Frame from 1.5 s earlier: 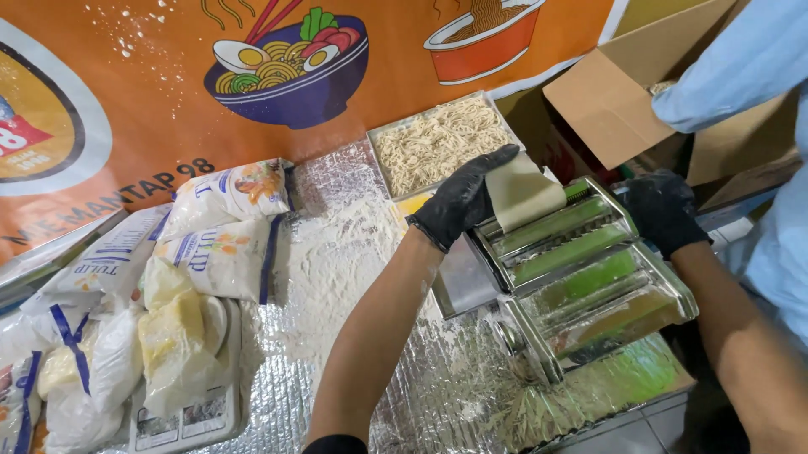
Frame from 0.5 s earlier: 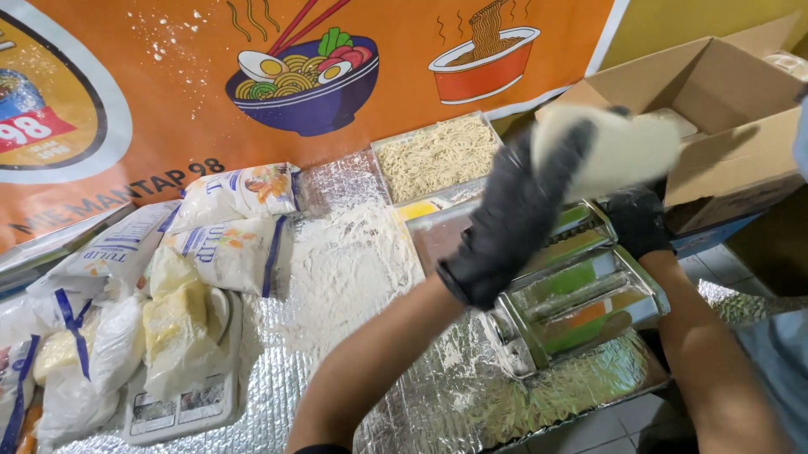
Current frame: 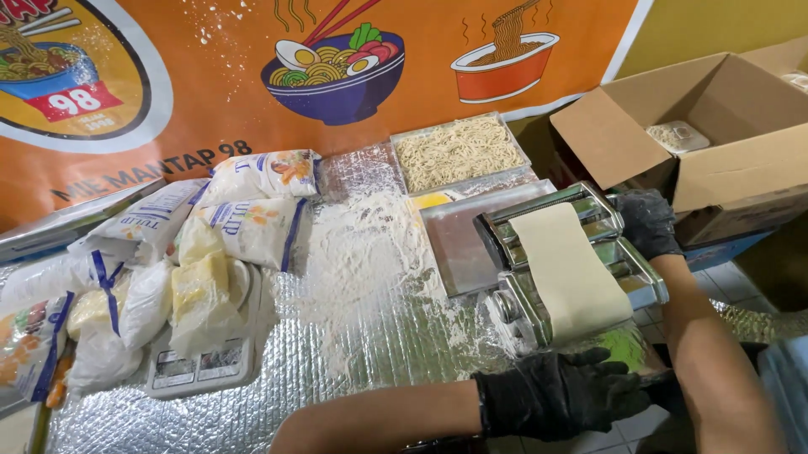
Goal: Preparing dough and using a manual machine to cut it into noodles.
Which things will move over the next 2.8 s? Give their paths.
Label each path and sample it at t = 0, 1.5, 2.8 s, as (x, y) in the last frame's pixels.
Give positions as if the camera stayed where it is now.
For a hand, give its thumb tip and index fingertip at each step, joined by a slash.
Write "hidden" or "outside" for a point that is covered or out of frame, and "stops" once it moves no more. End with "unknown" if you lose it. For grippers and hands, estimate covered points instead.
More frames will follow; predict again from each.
left hand: (618, 422)/(646, 402) (530, 267)/(507, 219) (518, 268)/(500, 221)
right hand: (627, 206)/(628, 213) (688, 128)/(699, 118) (662, 111)/(666, 124)

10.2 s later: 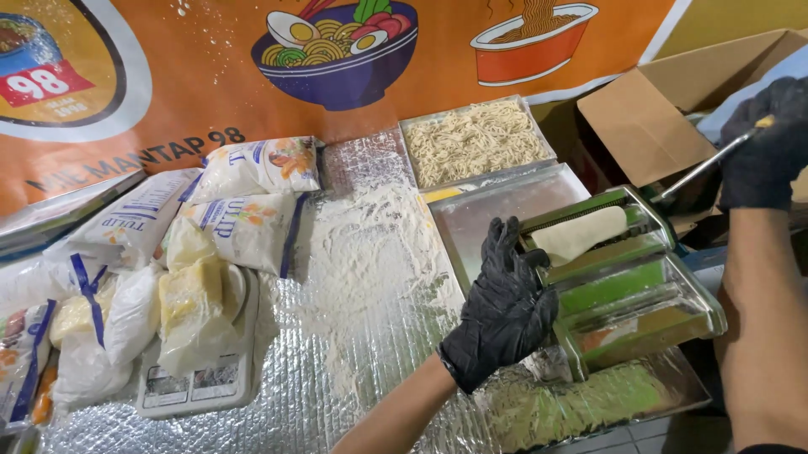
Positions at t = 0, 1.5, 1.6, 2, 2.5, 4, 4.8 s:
metal crank with yellow grip: (713, 160) (708, 151) (674, 150) (701, 222) (716, 218) (722, 186) (647, 185)
left hand: (553, 289)/(545, 260) (555, 290)/(537, 235) (558, 289)/(544, 234) (553, 280)/(542, 236) (551, 284)/(522, 225) (546, 284)/(542, 249) (550, 285)/(545, 249)
right hand: (769, 93)/(766, 115) (768, 107)/(776, 94) (691, 111)/(696, 115) (738, 231)/(743, 233) (771, 196)/(778, 220) (778, 133)/(769, 160) (641, 140)/(645, 153)

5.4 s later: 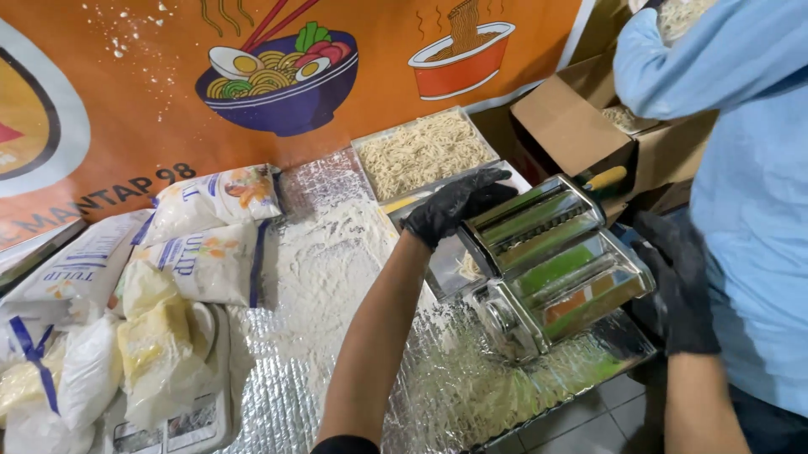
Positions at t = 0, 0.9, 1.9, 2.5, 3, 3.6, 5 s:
shallow rectangular metal tray: (457, 246) (462, 240) (453, 225) (435, 234) (362, 326) (355, 359) (355, 359)
small bunch of cut noodles: (468, 266) (468, 266) (463, 266) (442, 259) (383, 347) (361, 411) (389, 378)
left hand: (489, 186)/(508, 176) (465, 191)/(495, 200) (456, 255)/(457, 252) (400, 279)/(400, 280) (292, 406)/(296, 407) outside/(326, 434) (366, 421)/(356, 375)
right hand: (641, 241)/(641, 220) (632, 325)/(627, 317) (632, 330)/(625, 320) (624, 329)/(618, 328) (625, 360)/(610, 356) (384, 421)/(367, 382) (402, 397)/(404, 344)

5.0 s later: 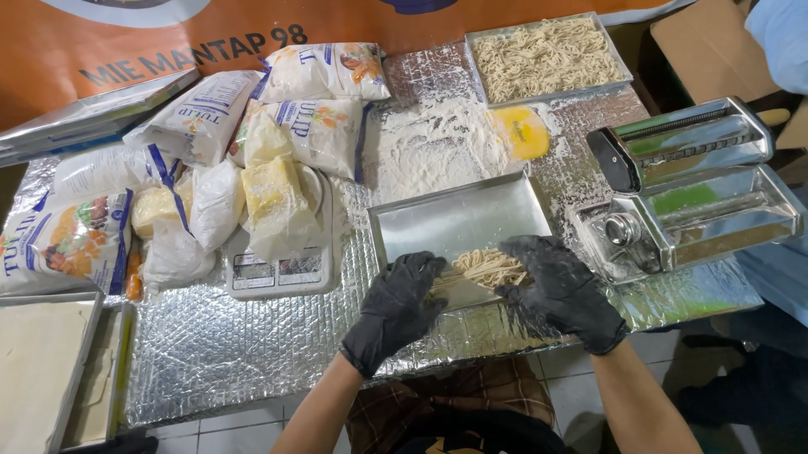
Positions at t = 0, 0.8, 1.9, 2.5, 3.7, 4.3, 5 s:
small bunch of cut noodles: (480, 271) (483, 274) (492, 278) (463, 287) (474, 293) (480, 295) (464, 296)
left hand: (446, 305)/(443, 264) (472, 297)/(464, 245) (463, 298)/(481, 246) (431, 315)/(431, 281) (423, 319)/(436, 282) (440, 321)/(451, 286) (412, 320)/(414, 292)
right hand: (494, 288)/(503, 243) (493, 305)/(501, 269) (526, 275)/(522, 255) (486, 294)/(484, 269) (543, 288)/(529, 273) (525, 302)/(510, 275) (498, 316)/(492, 272)

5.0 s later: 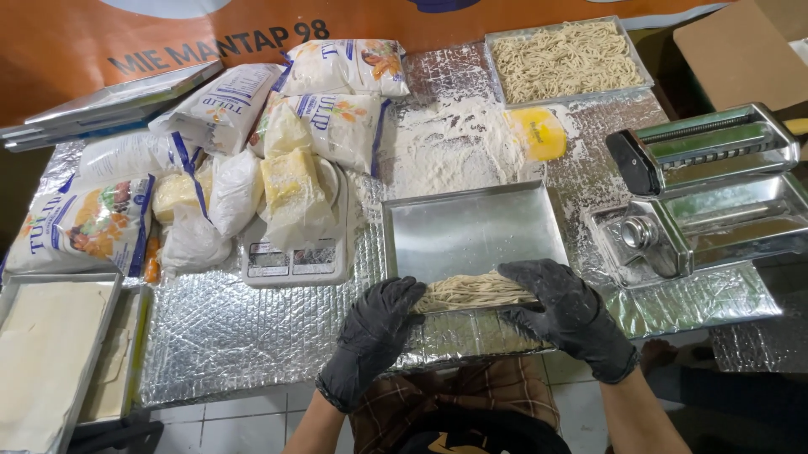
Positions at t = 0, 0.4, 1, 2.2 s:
shallow rectangular metal tray: (476, 246) (480, 240) (485, 237) (574, 172)
small bunch of cut noodles: (473, 291) (487, 282) (491, 282) (581, 206)
left hand: (421, 313)/(424, 285) (412, 291)/(400, 260) (401, 276)/(401, 272) (526, 191)/(530, 188)
right hand: (507, 313)/(503, 268) (553, 286)/(570, 264) (590, 281)/(593, 266) (565, 279)/(580, 257)

